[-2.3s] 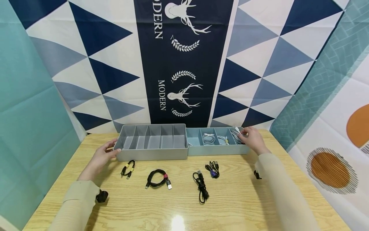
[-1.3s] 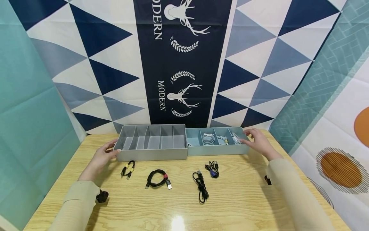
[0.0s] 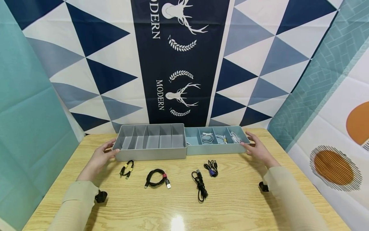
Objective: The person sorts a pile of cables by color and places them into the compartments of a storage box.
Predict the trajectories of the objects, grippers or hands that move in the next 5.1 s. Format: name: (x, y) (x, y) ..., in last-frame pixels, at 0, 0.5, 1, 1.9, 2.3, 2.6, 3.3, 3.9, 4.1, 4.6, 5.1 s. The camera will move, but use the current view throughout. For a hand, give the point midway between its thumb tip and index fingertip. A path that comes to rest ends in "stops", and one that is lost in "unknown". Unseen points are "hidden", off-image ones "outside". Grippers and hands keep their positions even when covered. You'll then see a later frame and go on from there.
left hand: (122, 143) (122, 144) (121, 145) (145, 155) (167, 166) (171, 170) (149, 170) (137, 171) (136, 172) (134, 174) (133, 174)

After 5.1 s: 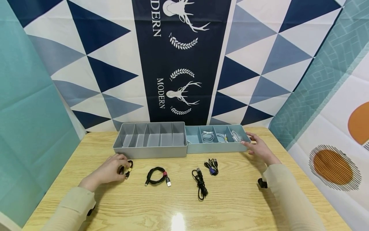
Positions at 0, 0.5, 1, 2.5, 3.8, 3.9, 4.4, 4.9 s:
black cable with yellow tie: (127, 168) (127, 169) (128, 168) (133, 163) (144, 140) (146, 139) (154, 134) (159, 132)
left hand: (134, 172) (134, 172) (134, 174) (137, 164) (148, 141) (149, 140) (156, 135) (162, 132)

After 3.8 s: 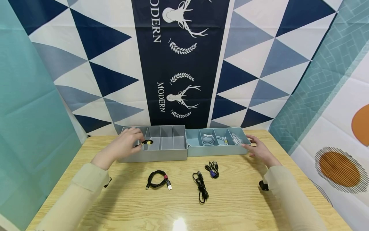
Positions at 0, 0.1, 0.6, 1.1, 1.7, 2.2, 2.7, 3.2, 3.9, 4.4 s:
black cable with yellow tie: (145, 142) (146, 141) (153, 136) (159, 134) (166, 130) (172, 130) (175, 132) (180, 134) (180, 138) (180, 140)
left hand: (149, 144) (150, 143) (156, 137) (162, 135) (169, 131) (175, 129) (178, 130) (183, 132) (183, 136) (185, 139)

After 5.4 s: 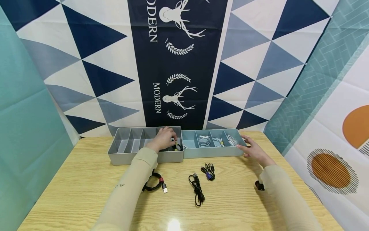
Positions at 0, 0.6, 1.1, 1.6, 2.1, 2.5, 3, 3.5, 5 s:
left hand: (181, 142) (184, 142) (180, 142) (177, 144) (174, 150) (173, 157) (167, 162) (162, 168) (158, 175)

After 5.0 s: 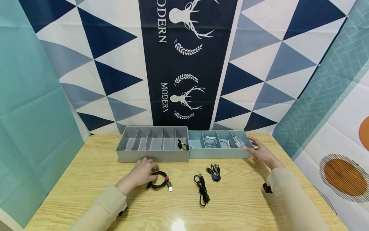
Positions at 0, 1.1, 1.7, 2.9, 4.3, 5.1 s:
black cable with red tie: (159, 181) (159, 181) (158, 181) (161, 170) (161, 155) (163, 145)
left hand: (164, 174) (164, 175) (162, 173) (165, 168) (165, 152) (167, 141)

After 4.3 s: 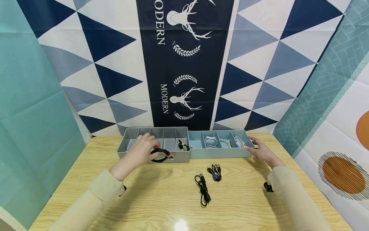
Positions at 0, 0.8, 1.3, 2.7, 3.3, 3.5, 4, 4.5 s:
black cable with red tie: (161, 155) (163, 145) (163, 139) (168, 136) (169, 136) (169, 135) (168, 135) (167, 138)
left hand: (165, 152) (167, 141) (167, 136) (173, 131) stops

